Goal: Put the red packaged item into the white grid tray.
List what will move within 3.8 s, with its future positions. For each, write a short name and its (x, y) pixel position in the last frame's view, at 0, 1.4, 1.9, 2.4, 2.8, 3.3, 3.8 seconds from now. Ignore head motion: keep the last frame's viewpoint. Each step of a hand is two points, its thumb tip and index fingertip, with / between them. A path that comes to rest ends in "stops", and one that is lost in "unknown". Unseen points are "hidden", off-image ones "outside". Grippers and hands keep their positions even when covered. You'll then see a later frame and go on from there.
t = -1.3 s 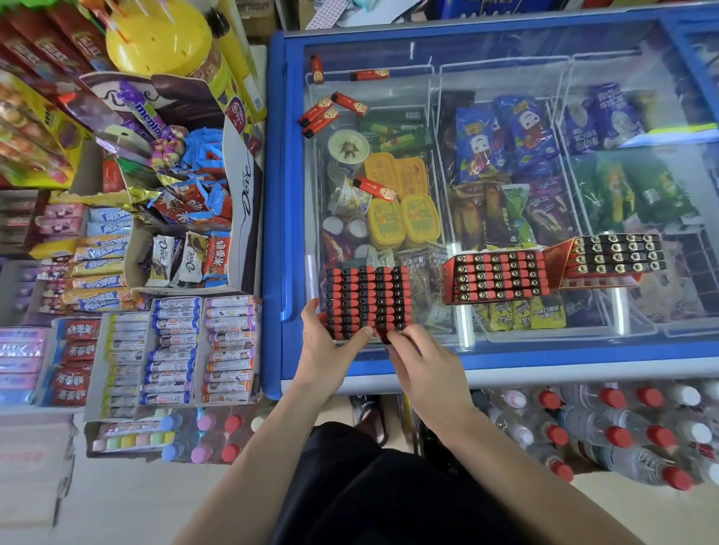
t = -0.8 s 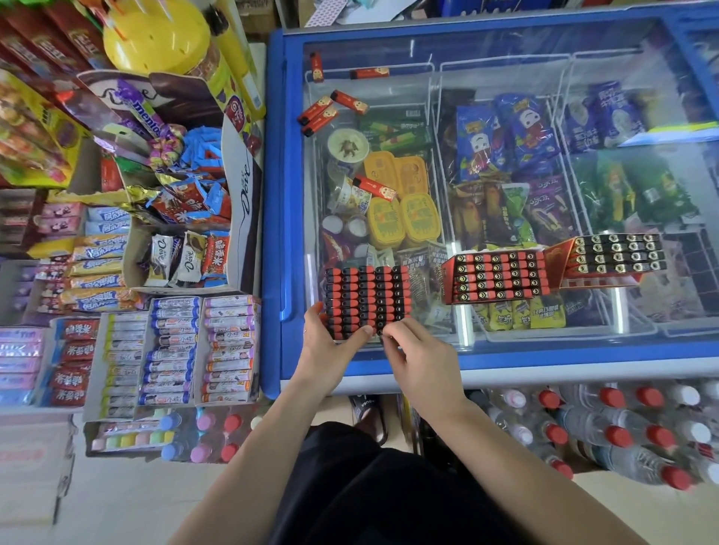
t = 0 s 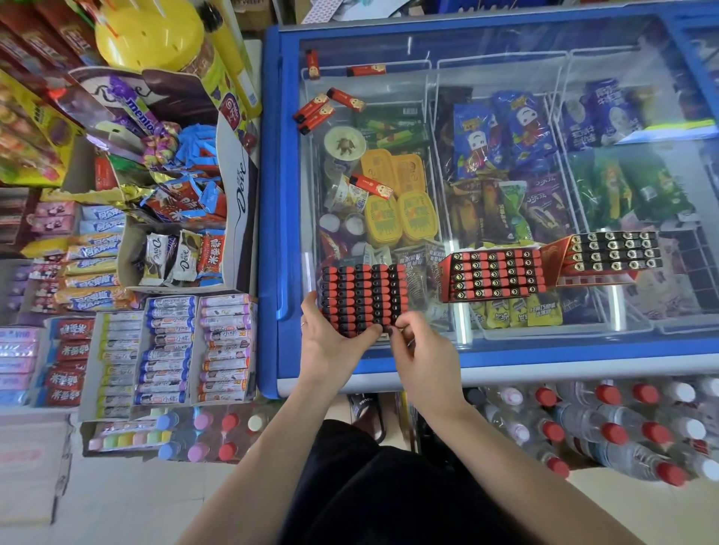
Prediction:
bunch of red lighters: (313, 113) (313, 113) (313, 113) (313, 113) (324, 108) (320, 53) (332, 105)
bunch of red lighters: (371, 187) (371, 187) (371, 187) (358, 181) (359, 97) (352, 67) (361, 100)
left hand: (381, 328)/(325, 290) (364, 310)/(315, 283) (333, 202)/(302, 171) (330, 140)/(310, 101) (322, 120)/(306, 96) (321, 64)/(314, 54) (330, 115)/(328, 101)
right hand: (395, 330)/(397, 331) (399, 337)/(400, 332) (376, 222)/(384, 193) (360, 183)/(363, 164) (363, 101)/(366, 92) (362, 78)/(361, 60) (359, 99)/(371, 95)

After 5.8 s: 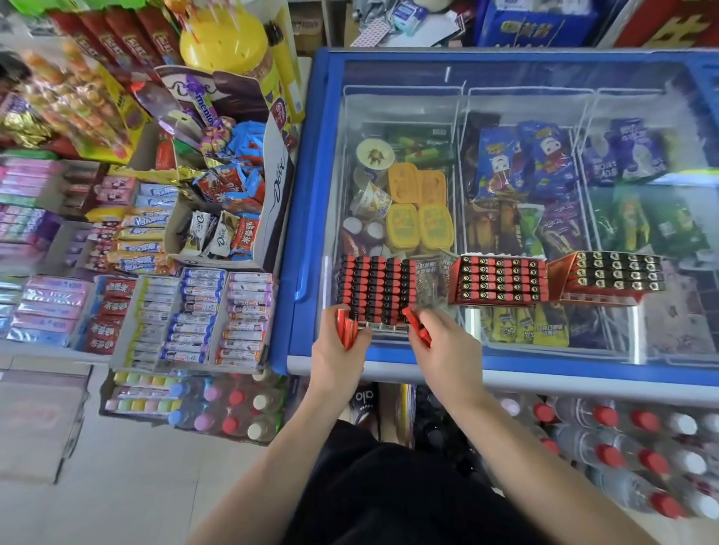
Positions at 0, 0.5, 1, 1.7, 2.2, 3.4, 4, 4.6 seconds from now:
bunch of red lighters: (346, 328) (353, 320) (358, 321) (376, 337) (357, 338) (365, 338) (364, 342) (347, 344)
bunch of red lighters: (417, 326) (430, 319) (433, 320) (422, 332) (428, 337) (428, 336) (437, 349) (392, 333)
left hand: (364, 326)/(353, 311) (373, 319)/(361, 305) (381, 320)/(367, 307) (401, 352)/(391, 326) (374, 340)/(368, 331) (386, 337)/(376, 336) (395, 352)/(372, 350) (375, 348)/(367, 342)
right hand: (409, 324)/(417, 325) (410, 322)/(413, 327) (413, 321)/(416, 325) (420, 324)/(422, 328) (425, 336)/(416, 330) (407, 327)/(414, 328) (443, 336)/(428, 335) (401, 336)/(396, 324)

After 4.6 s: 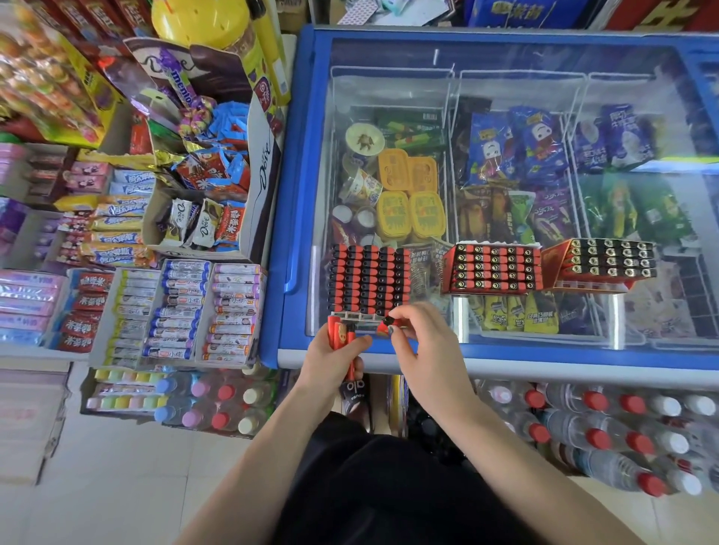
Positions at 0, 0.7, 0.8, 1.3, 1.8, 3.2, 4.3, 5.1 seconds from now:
bunch of red lighters: (340, 336) (345, 341) (347, 340) (357, 343) (353, 345) (333, 332) (330, 323) (314, 332)
left hand: (369, 340)/(361, 333) (359, 316)/(360, 323) (360, 314)/(364, 322) (364, 325)/(370, 323) (357, 330)/(366, 325) (329, 320)/(335, 323) (331, 320)/(333, 322) (316, 325)/(313, 326)
right hand: (396, 327)/(391, 315) (392, 322)/(391, 326) (387, 321)/(388, 325) (389, 323)/(391, 312) (377, 327)/(370, 315) (384, 326)/(374, 324) (386, 325)/(374, 321) (353, 328)/(361, 319)

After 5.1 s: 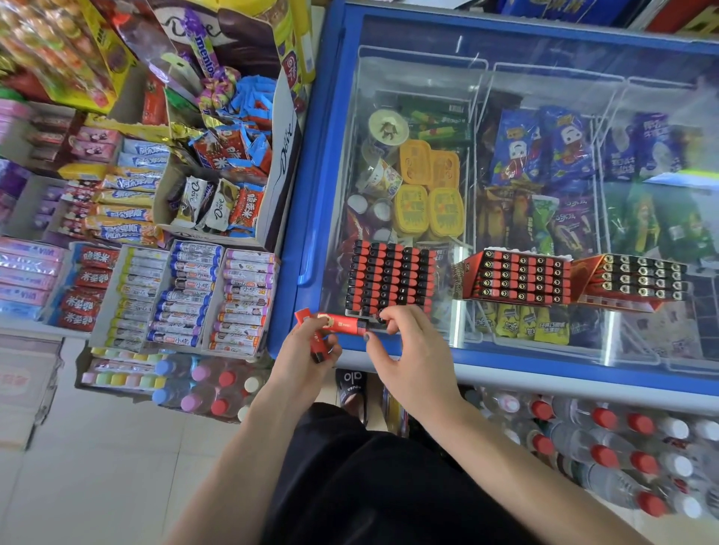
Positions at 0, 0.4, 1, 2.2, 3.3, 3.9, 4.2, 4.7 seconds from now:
bunch of red lighters: (328, 329) (325, 326) (318, 331) (348, 314) (336, 316) (353, 311) (355, 311) hidden
left hand: (330, 322)/(328, 323) (331, 320)/(330, 320) (317, 324)/(333, 325) (341, 310)/(353, 308) (331, 328)/(329, 311) (343, 319)/(350, 308) (342, 316)/(348, 308) (357, 307)/(341, 307)

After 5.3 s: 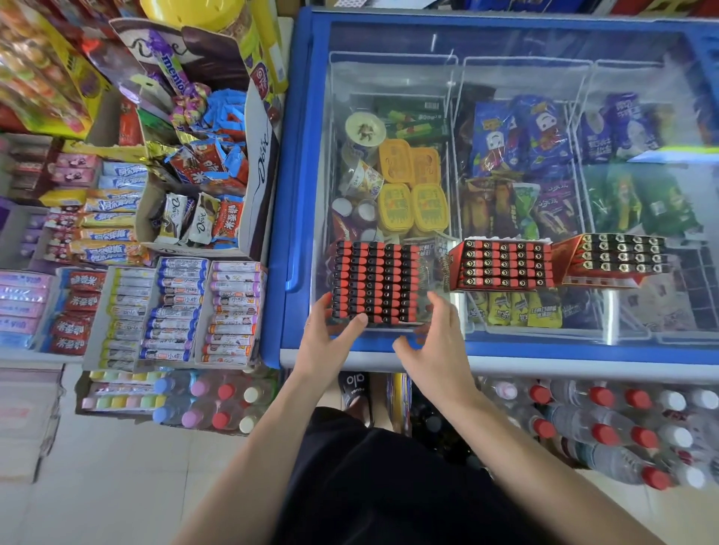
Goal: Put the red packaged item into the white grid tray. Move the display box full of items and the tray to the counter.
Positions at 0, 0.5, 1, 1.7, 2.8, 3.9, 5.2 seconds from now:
white grid tray of red lighters: (376, 283) (375, 280) (373, 238) (374, 238) (365, 240) stops
red display box of silver-topped lighters: (501, 264) (501, 264) (501, 264) (501, 264) (479, 265) (496, 262) (408, 455)
orange-red display box of gold-topped lighters: (610, 258) (610, 258) (610, 258) (610, 258) (604, 275) (593, 272) (501, 354)
left hand: (362, 314)/(338, 291) (370, 317)/(348, 297) (374, 267)/(345, 254) (420, 287)/(370, 221) (459, 302)/(449, 253) (484, 294)/(475, 245) (427, 523)/(376, 461)
right hand: (400, 337)/(424, 296) (386, 342)/(394, 299) (390, 302)/(395, 269) (421, 305)/(441, 260) (610, 312)/(643, 270) (571, 316)/(609, 278) (543, 432)/(515, 330)

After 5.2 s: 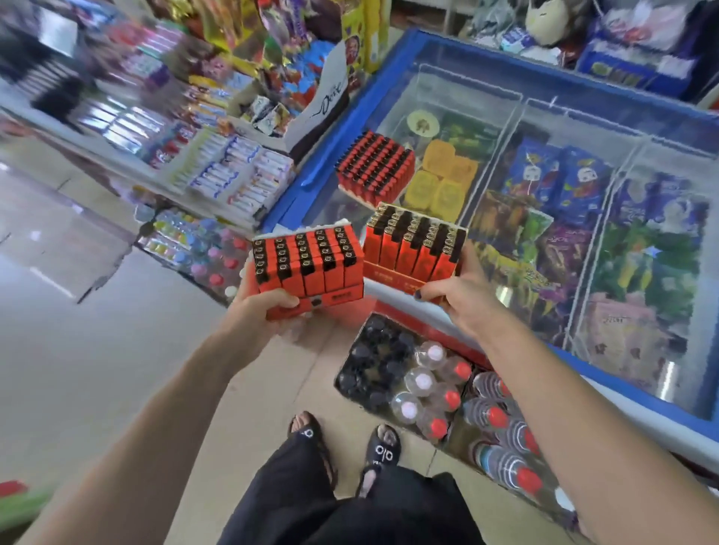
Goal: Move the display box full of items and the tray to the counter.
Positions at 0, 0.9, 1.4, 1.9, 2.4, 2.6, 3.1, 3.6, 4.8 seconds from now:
red display box of silver-topped lighters: (308, 267) outside outside outside outside outside outside outside outside
orange-red display box of gold-topped lighters: (412, 249) (59, 272) (24, 196) (5, 126) outside outside outside outside outside
left hand: (295, 307)/(286, 260) outside outside outside outside outside outside outside outside
right hand: (409, 301)/(430, 237) (89, 304)/(89, 257) (57, 219)/(50, 187) (28, 148)/(31, 125) outside outside outside outside outside

